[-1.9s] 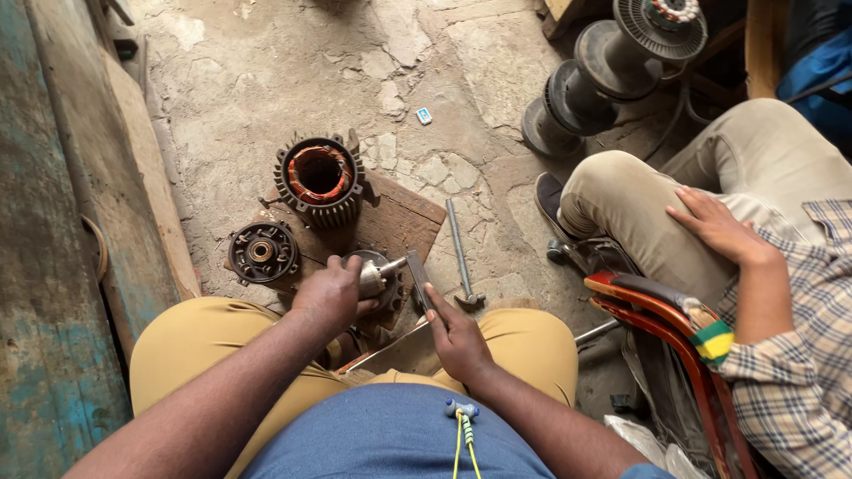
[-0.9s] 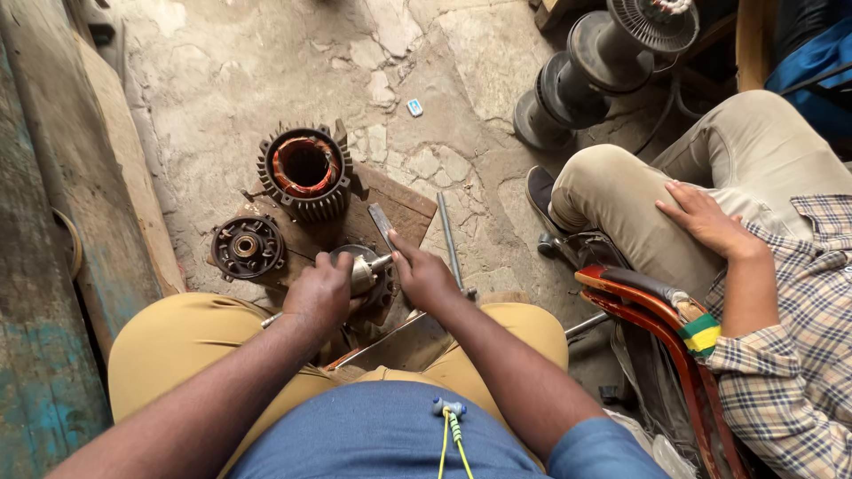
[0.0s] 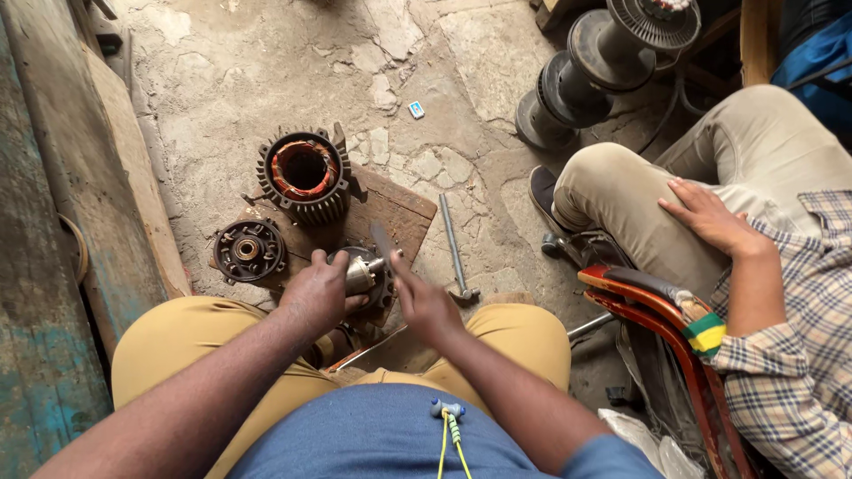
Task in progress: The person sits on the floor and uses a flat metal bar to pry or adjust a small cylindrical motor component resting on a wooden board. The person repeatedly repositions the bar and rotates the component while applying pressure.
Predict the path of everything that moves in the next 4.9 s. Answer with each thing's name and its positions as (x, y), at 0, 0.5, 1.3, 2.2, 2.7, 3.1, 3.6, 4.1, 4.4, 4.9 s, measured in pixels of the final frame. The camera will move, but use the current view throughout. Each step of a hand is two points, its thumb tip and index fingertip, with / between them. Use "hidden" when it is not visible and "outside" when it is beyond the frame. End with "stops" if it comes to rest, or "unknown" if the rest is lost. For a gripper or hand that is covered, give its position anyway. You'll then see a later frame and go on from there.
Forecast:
flat metal file: (390, 258) (390, 258) (390, 257) (391, 237) (402, 256) (404, 266) (443, 305) (446, 311) stops
left hand: (361, 303)/(338, 260) (362, 306)/(336, 265) (353, 314)/(336, 268) (352, 314)/(334, 271) (354, 311)/(335, 269) (355, 310)/(334, 267) (359, 309)/(338, 256) (342, 298)/(332, 251) (343, 300)/(330, 255) (354, 302)/(345, 255)
right hand: (398, 286)/(395, 255) (395, 284)/(393, 252) (395, 282)/(392, 249) (398, 268)/(398, 240) (409, 286)/(408, 255) (409, 291)/(406, 260) (450, 335)/(448, 306) stops

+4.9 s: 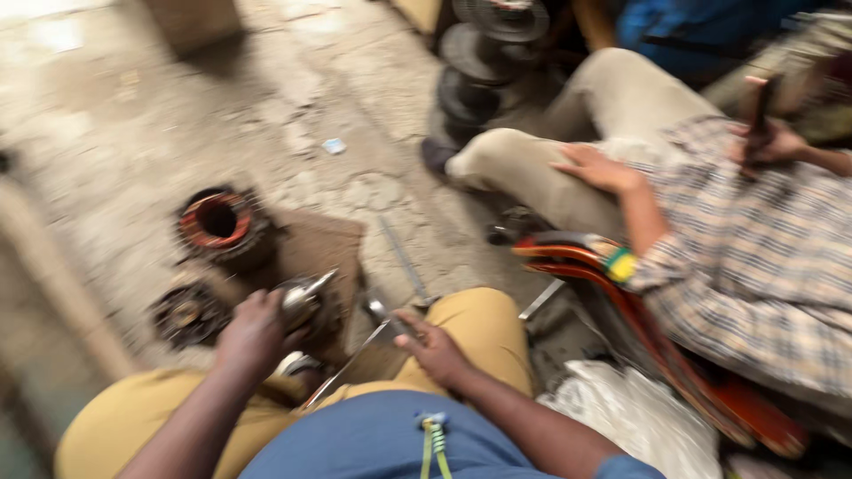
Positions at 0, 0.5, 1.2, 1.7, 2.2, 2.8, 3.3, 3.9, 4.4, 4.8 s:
flat metal file: (395, 322) (397, 312) (355, 302) (320, 271) (321, 279) (333, 293) (331, 293) (333, 298) (335, 292) (322, 273)
right hand: (397, 340)/(393, 314) (401, 338)/(400, 308) (372, 327)/(363, 301) (329, 288)/(317, 261) (332, 298)/(321, 271) (345, 318)/(333, 291) (343, 319)/(334, 290) (342, 317)/(330, 288) (345, 309)/(334, 284) (336, 288)/(327, 267)

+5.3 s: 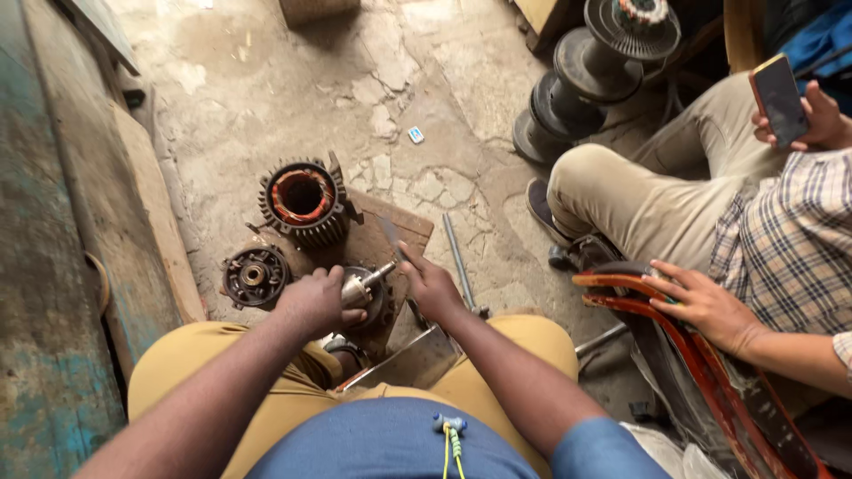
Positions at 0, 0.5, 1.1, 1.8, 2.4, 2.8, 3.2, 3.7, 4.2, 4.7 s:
flat metal file: (397, 246) (412, 281) (402, 267) (424, 272) (430, 277) (412, 282) (395, 246) (394, 244) (392, 233) (393, 234)
right hand: (401, 262)/(399, 237) (423, 305)/(418, 278) (407, 292)/(404, 262) (428, 296)/(428, 271) (431, 302)/(438, 272) (422, 307)/(423, 270) (404, 273)/(406, 239) (399, 263)/(400, 238) (395, 251)/(400, 227) (395, 252)/(400, 227)

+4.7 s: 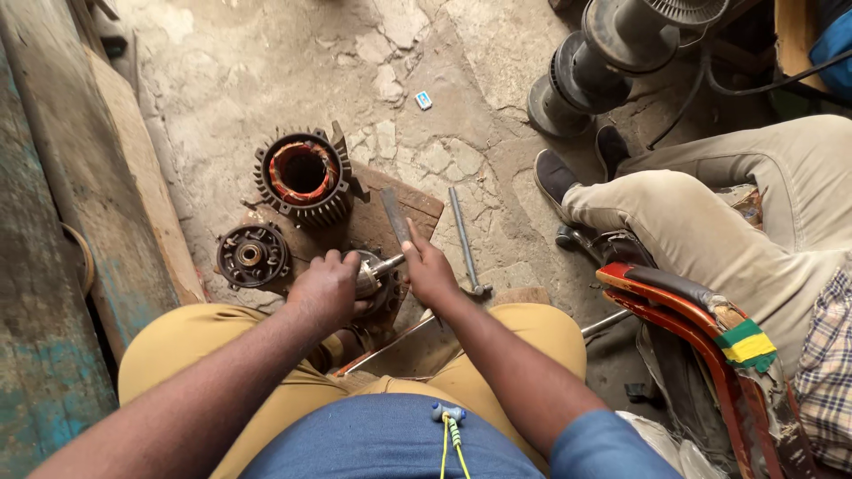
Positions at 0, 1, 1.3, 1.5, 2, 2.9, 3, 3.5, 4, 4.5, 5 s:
flat metal file: (401, 226) (454, 284) (451, 287) (450, 285) (449, 288) (444, 287) (440, 288) (406, 242) (417, 259) (422, 280) (421, 276)
left hand: (365, 309)/(348, 262) (367, 306)/(347, 261) (365, 308)/(342, 262) (363, 307)/(341, 262) (372, 314)/(346, 261) (378, 307)/(344, 260) (383, 304)/(346, 261) (378, 305)/(356, 261) (374, 307)/(358, 262) (376, 305)/(355, 264) (381, 302)/(360, 265)
right hand: (401, 247)/(408, 218) (456, 308)/(456, 284) (441, 308)/(452, 283) (443, 306)/(453, 281) (442, 306)/(450, 281) (443, 311)/(449, 280) (439, 313)/(446, 276) (410, 267)/(411, 231) (416, 286)/(420, 249) (424, 307)/(425, 270) (428, 307)/(426, 271)

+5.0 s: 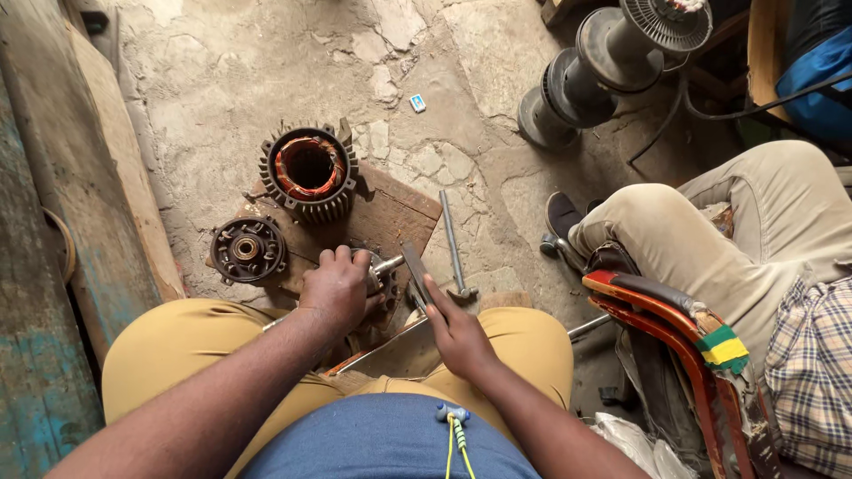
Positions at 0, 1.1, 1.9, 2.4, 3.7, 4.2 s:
flat metal file: (421, 277) (410, 254) (462, 313) (468, 320) (437, 283) (441, 286)
right hand: (426, 307)/(425, 272) (419, 273)/(413, 247) (465, 342)/(473, 303) (469, 352)/(475, 316) (445, 317)/(449, 276) (447, 316)/(453, 280)

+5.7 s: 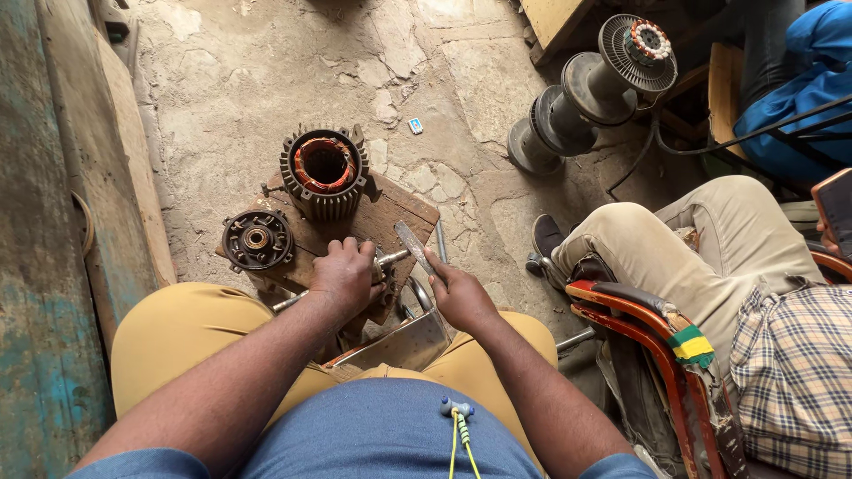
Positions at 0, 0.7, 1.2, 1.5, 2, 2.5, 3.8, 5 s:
flat metal file: (418, 253) (422, 256) (417, 247) (445, 275) (417, 256) (416, 252) (397, 235) (433, 305)
right hand: (431, 279)/(426, 246) (432, 283)/(428, 252) (428, 276)/(426, 247) (450, 304)/(454, 274) (429, 286)/(427, 261) (427, 286)/(423, 261) (401, 260)/(401, 237) (431, 326)/(437, 304)

